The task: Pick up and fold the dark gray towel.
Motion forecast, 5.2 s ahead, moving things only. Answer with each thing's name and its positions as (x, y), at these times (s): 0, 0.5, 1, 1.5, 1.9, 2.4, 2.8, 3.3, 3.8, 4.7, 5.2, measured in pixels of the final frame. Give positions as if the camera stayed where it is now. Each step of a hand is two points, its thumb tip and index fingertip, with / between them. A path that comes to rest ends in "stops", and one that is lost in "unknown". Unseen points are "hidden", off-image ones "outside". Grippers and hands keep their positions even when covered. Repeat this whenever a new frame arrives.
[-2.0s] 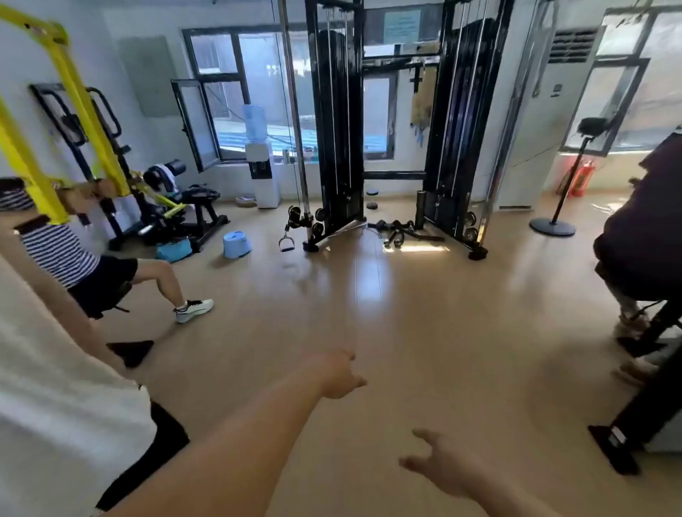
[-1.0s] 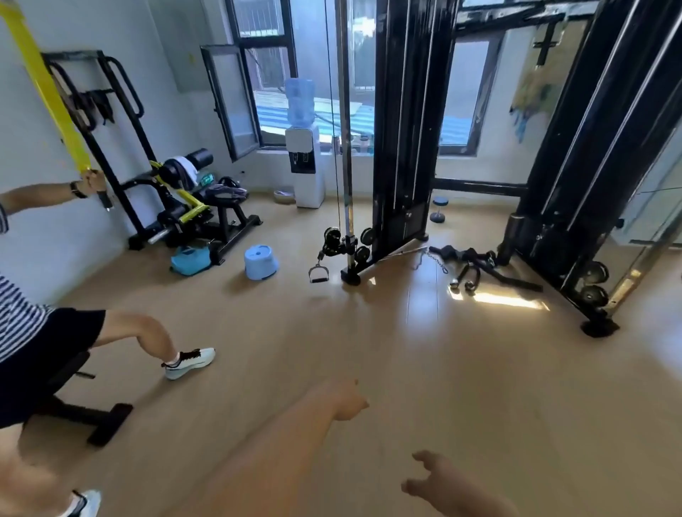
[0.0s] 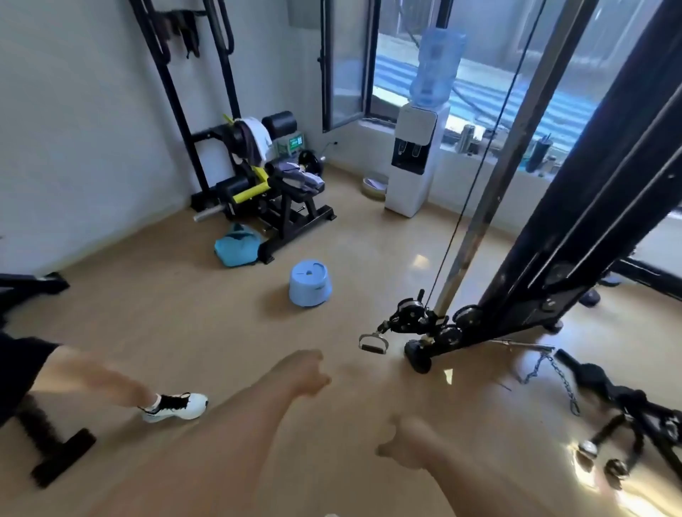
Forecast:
dark gray towel: (299, 177) (299, 177) (299, 177) (299, 177) (299, 177) (299, 177) (302, 184) (300, 181) (285, 170) (270, 184) (268, 188)
left hand: (329, 379)/(321, 357) (327, 253)/(320, 250) (308, 193)/(303, 192) (285, 163)/(281, 163) (295, 151)/(290, 153) (287, 171)/(281, 166) (287, 179)/(281, 174) (287, 183)/(279, 176) (277, 162)/(276, 162) (260, 173)/(261, 178) (259, 179)/(263, 178)
right hand: (374, 448)/(392, 416) (350, 275)/(359, 269) (326, 207)/(332, 203) (305, 166)/(310, 166) (306, 148)/(306, 150) (288, 173)/(286, 170) (285, 173)/(285, 174) (289, 167)/(287, 170) (270, 157)/(273, 156) (261, 176)/(261, 175) (267, 184)/(258, 175)

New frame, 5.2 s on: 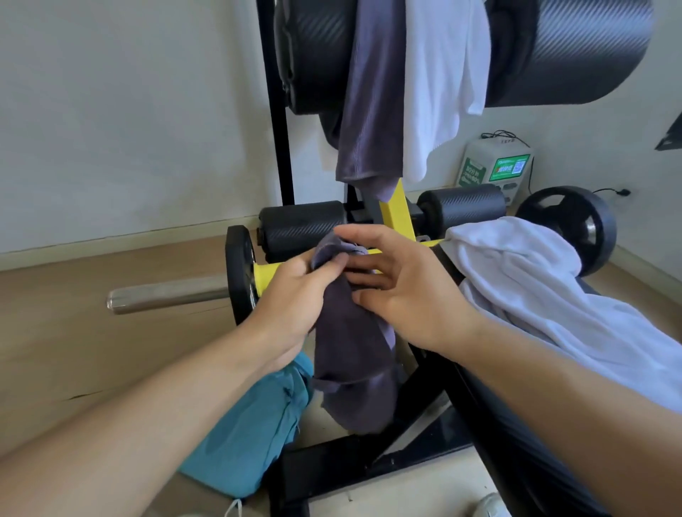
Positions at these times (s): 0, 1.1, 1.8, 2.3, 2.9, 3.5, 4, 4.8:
dark gray towel: (352, 346) (363, 381) (370, 374) (370, 373) (306, 344) (293, 350) (272, 360) (314, 349)
left hand: (342, 257)/(361, 256) (328, 271)/(348, 279) (333, 265)/(350, 271) (335, 262)/(360, 277) (227, 235)/(242, 248) (199, 244)/(208, 255) (250, 244)/(255, 259) (262, 263)/(269, 275)
right hand: (367, 294)/(340, 235) (350, 270)/(357, 276) (351, 269)/(350, 273) (352, 269)/(360, 270) (337, 330)/(336, 303) (354, 335)/(376, 326) (332, 327)/(304, 324) (354, 308)/(362, 313)

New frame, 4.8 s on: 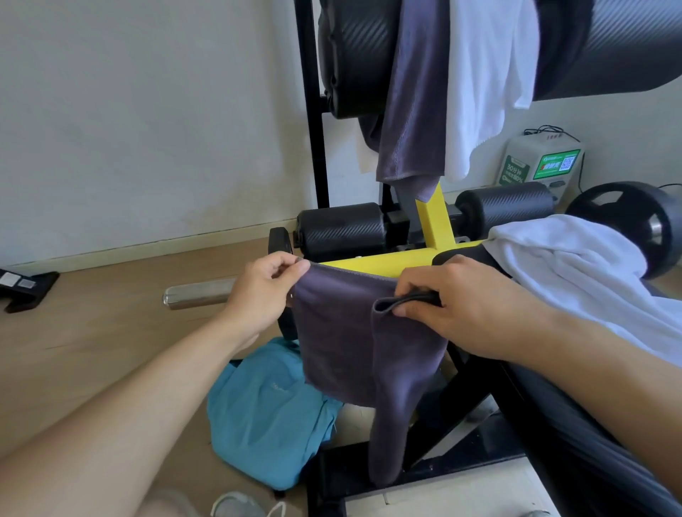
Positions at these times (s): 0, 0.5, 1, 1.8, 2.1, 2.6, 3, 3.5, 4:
dark gray towel: (362, 341) (370, 348) (375, 364) (396, 365) (401, 363) (381, 343) (378, 349) (401, 355) (370, 349)
left hand: (304, 262)/(312, 274) (361, 271)/(371, 272) (371, 271)/(385, 272) (375, 272)/(390, 283) (389, 291)/(387, 280) (364, 283)/(351, 279) (370, 288)/(365, 279) (381, 364)/(369, 335) (374, 325)/(344, 321)
right hand: (396, 306)/(404, 311) (378, 297)/(380, 297) (386, 284)/(396, 285) (393, 284)/(400, 283) (390, 284)/(402, 283) (399, 300)/(405, 265) (398, 311)/(423, 280) (397, 280)/(412, 283) (410, 281)/(438, 289)

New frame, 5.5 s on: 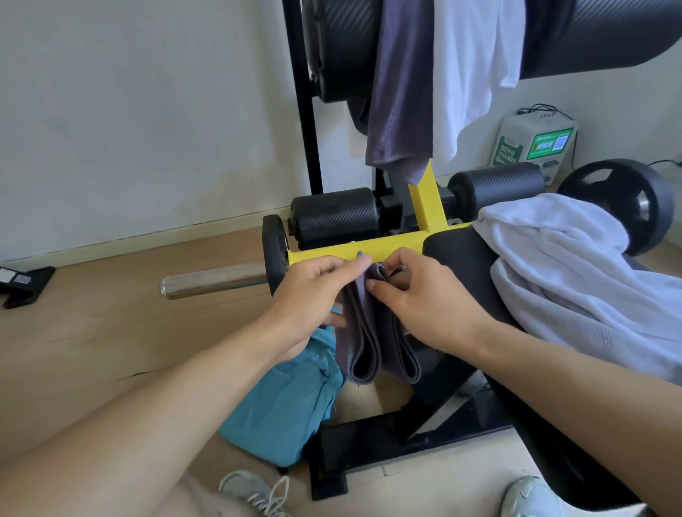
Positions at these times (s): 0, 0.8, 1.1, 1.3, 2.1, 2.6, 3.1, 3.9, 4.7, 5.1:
dark gray towel: (373, 325) (366, 318) (373, 326) (370, 328) (372, 334) (361, 334) (363, 337) (370, 332) (356, 309) (334, 339)
left hand: (366, 260)/(371, 281) (357, 272)/(371, 266) (362, 267)/(365, 275) (353, 255)/(363, 281) (366, 285)/(366, 274) (347, 271)/(359, 272) (351, 266)/(358, 283) (359, 274)/(358, 276) (287, 254)/(274, 270) (353, 280)/(327, 283)
right hand: (368, 277)/(381, 281) (385, 273)/(364, 241) (378, 276)/(371, 265) (375, 279)/(372, 264) (372, 282)/(369, 271) (363, 282)/(369, 279) (354, 299)/(374, 290) (363, 286)/(381, 277) (401, 276)/(419, 271) (375, 330)/(353, 324)

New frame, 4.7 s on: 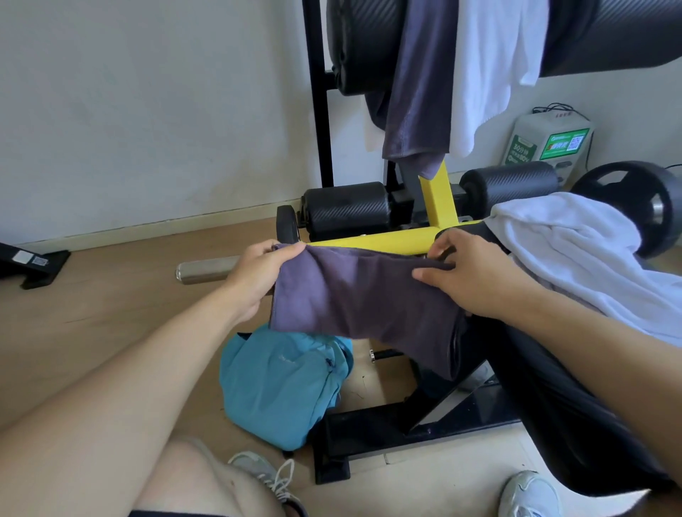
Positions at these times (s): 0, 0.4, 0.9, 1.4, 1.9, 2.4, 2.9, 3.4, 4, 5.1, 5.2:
dark gray towel: (368, 298) (347, 325) (365, 321) (364, 314) (368, 295) (365, 322) (384, 265) (385, 290) (385, 280) (379, 288) (379, 290)
left hand: (302, 244)/(290, 257) (366, 269)/(341, 272) (372, 259)/(361, 266) (372, 272)/(355, 263) (338, 258)/(331, 249) (374, 271)/(370, 259) (357, 246)/(362, 248) (358, 272)/(358, 256) (351, 264)/(356, 257) (330, 252)/(350, 267) (348, 269)/(349, 270)
right hand: (413, 267)/(431, 263) (387, 318)/(366, 312) (374, 290)/(392, 288) (376, 302)/(401, 291) (403, 286)/(434, 270) (375, 317)/(391, 306) (401, 249)/(391, 253) (394, 273)/(386, 267) (401, 257)/(397, 246) (449, 283)/(392, 279) (443, 290)/(386, 288)

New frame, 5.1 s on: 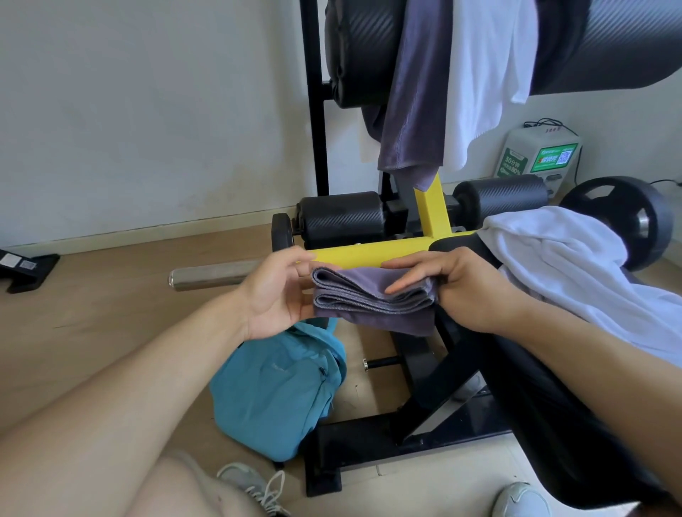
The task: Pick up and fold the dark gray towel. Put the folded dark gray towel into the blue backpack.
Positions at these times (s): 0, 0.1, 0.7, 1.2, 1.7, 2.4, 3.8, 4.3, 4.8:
dark gray towel: (373, 298) (373, 300) (373, 315) (380, 307) (375, 328) (322, 384) (294, 394) (314, 363) (315, 386)
blue backpack: (277, 389) (277, 389) (277, 389) (277, 389) (277, 389) (262, 382) (245, 397) (236, 383) (215, 369)
left hand: (325, 262)/(344, 276) (342, 279)/(344, 280) (355, 302)/(358, 259) (360, 299)/(357, 275) (346, 317)/(338, 305) (288, 326)/(288, 311) (235, 351)/(251, 351) (201, 334)/(205, 330) (158, 294)/(167, 289)
right hand: (443, 294)/(386, 290) (436, 300)/(380, 298) (365, 344)/(359, 258) (378, 328)/(365, 287) (364, 332)/(355, 279) (314, 385)/(333, 368) (293, 405)/(281, 395) (309, 363)/(312, 376) (318, 396)/(310, 399)

